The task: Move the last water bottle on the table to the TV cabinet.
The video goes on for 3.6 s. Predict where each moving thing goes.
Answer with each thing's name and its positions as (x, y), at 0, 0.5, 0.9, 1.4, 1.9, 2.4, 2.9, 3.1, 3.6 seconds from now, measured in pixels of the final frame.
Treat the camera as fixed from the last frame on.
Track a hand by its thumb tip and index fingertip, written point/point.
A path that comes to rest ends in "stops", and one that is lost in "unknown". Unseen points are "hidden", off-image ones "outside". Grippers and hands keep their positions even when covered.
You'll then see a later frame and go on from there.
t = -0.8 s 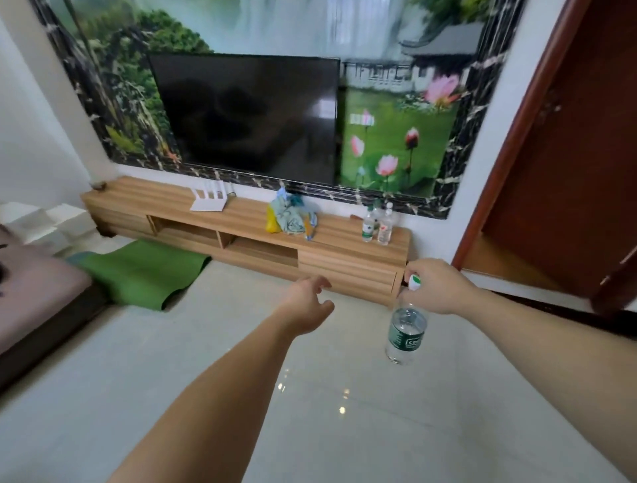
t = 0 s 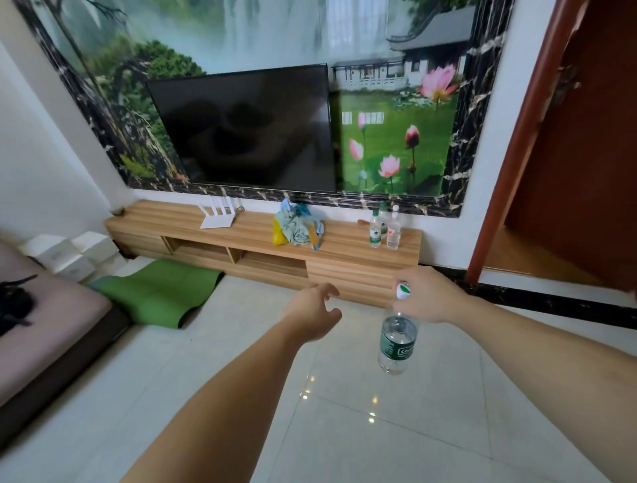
clear water bottle with green label and white cap: (398, 334) (399, 272) (403, 234) (413, 202) (403, 181) (404, 191) (413, 193) (410, 196) (384, 220)
left hand: (336, 308)/(338, 293) (352, 248)/(353, 240) (369, 219)/(371, 213) (376, 193)/(376, 190) (372, 172)/(372, 170) (369, 187)/(368, 186) (388, 191)/(387, 192) (384, 197)/(382, 198) (367, 210)/(366, 212)
right hand: (396, 305)/(398, 298) (400, 254)/(401, 249) (410, 223)/(410, 220) (411, 196)/(412, 194) (402, 172)/(405, 172) (403, 187)/(406, 186) (414, 192)/(414, 191) (409, 199)/(410, 195) (387, 220)/(385, 220)

